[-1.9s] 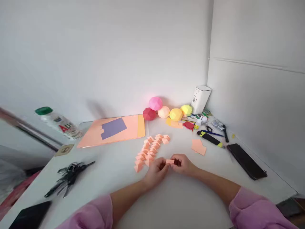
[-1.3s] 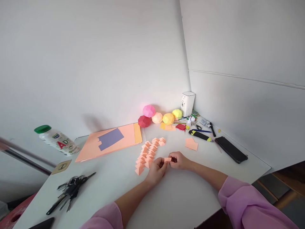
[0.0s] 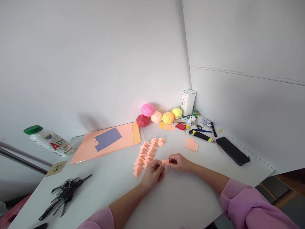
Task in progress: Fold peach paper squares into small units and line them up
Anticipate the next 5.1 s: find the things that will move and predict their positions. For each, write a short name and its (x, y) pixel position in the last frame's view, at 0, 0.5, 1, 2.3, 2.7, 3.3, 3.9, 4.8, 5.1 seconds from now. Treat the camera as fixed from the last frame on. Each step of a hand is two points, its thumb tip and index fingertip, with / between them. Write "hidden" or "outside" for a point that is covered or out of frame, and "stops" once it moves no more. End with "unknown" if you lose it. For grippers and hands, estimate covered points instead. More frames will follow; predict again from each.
left hand: (165, 163)/(163, 170) (164, 162)/(162, 169) (163, 160)/(162, 167) (165, 163)/(166, 163) (167, 166)/(166, 162) (165, 166)/(165, 161) (165, 166)/(164, 162) (167, 166)/(164, 172) (167, 166)/(164, 173)

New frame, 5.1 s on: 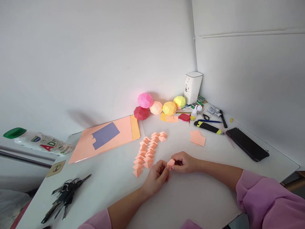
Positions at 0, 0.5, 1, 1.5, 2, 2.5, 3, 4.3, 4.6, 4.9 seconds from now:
left hand: (170, 165)/(167, 172) (170, 165)/(169, 171) (170, 164)/(167, 170) (169, 162)/(168, 167) (168, 160)/(168, 168) (167, 160)/(168, 166) (169, 163)/(171, 164) (173, 164)/(166, 171) (172, 165)/(165, 172) (171, 165)/(164, 172)
right hand: (171, 168)/(178, 168) (173, 167)/(175, 167) (173, 167)/(175, 168) (171, 164)/(175, 168) (172, 164)/(179, 170) (175, 167)/(171, 167) (173, 165)/(170, 167) (173, 166)/(175, 165) (175, 166)/(176, 165) (176, 163)/(177, 163)

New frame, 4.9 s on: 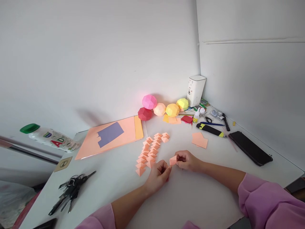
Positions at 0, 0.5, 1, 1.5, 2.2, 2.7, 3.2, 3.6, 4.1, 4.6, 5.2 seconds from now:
small folded peach paper unit: (173, 160) (172, 165) (170, 161) (171, 154) (165, 141) stops
peach paper square: (200, 141) (200, 141) (200, 141) (200, 141) (200, 141) (200, 141) (200, 141) (199, 140) (198, 139) (186, 151) (174, 167)
left hand: (173, 165)/(166, 172) (171, 164)/(169, 163) (167, 160)/(170, 164) (167, 162)/(168, 157) (184, 198)/(187, 175) (183, 198)/(187, 175) (181, 198)/(187, 176) (181, 199)/(187, 175) (181, 198)/(187, 175) (180, 187)/(183, 166) (172, 164)/(169, 171)
right hand: (177, 164)/(178, 164) (178, 168)/(179, 167) (174, 161)/(174, 164) (175, 154)/(174, 156) (169, 140)/(169, 144) (168, 142)/(169, 146) (180, 150)/(177, 146) (201, 144)/(202, 146) (200, 144)/(200, 140) (187, 146)/(188, 148) (181, 162)/(174, 156)

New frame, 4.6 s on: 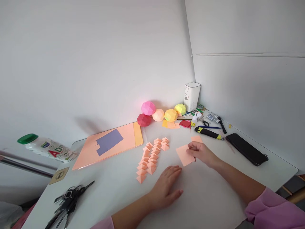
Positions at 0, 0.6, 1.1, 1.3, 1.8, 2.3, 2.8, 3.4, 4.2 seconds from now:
peach paper square: (185, 155) (175, 171) stops
left hand: (182, 191)/(184, 170) (173, 168)/(170, 176) (173, 170)/(176, 177) (173, 172)/(177, 175) stops
right hand: (186, 150)/(188, 151) (182, 166)/(175, 160) (177, 172)/(174, 173) (176, 170)/(181, 175) (176, 170)/(176, 165) (177, 171)/(180, 173) stops

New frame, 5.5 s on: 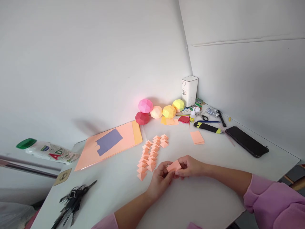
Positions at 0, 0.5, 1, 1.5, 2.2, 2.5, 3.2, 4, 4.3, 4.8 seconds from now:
left hand: (174, 170)/(173, 166) (176, 173)/(177, 170) (172, 167)/(170, 163) (176, 171)/(176, 169) (175, 173)/(173, 177) (174, 167)/(173, 168) (169, 163)/(170, 165) (171, 166)/(170, 162) stops
right hand: (176, 173)/(176, 173) (179, 176)/(179, 174) (182, 165)/(181, 164) (177, 171)/(178, 173) (180, 168)/(179, 170) (178, 168)/(179, 170) (176, 162)/(175, 164) (177, 163)/(174, 162) (177, 163)/(174, 161) (178, 165)/(173, 159)

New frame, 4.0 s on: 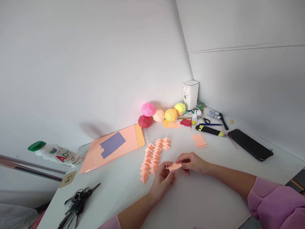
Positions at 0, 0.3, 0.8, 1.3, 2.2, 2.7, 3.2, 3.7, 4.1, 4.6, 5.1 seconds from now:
left hand: (173, 169)/(172, 166) (174, 169)/(173, 165) (174, 171)/(173, 165) (176, 171)/(172, 161) (170, 164)/(172, 173) (173, 166)/(173, 173) (177, 170)/(176, 175) (176, 169)/(175, 177) (175, 166)/(176, 173) (174, 166)/(177, 177) (174, 166)/(177, 179)
right hand: (179, 166)/(177, 165) (179, 166)/(177, 164) (180, 168)/(176, 162) (179, 168)/(174, 161) (180, 170)/(180, 162) (179, 173)/(178, 172) (178, 169)/(179, 171) (178, 168)/(180, 171) (177, 167)/(178, 159) (176, 168)/(179, 172) (176, 167)/(180, 173)

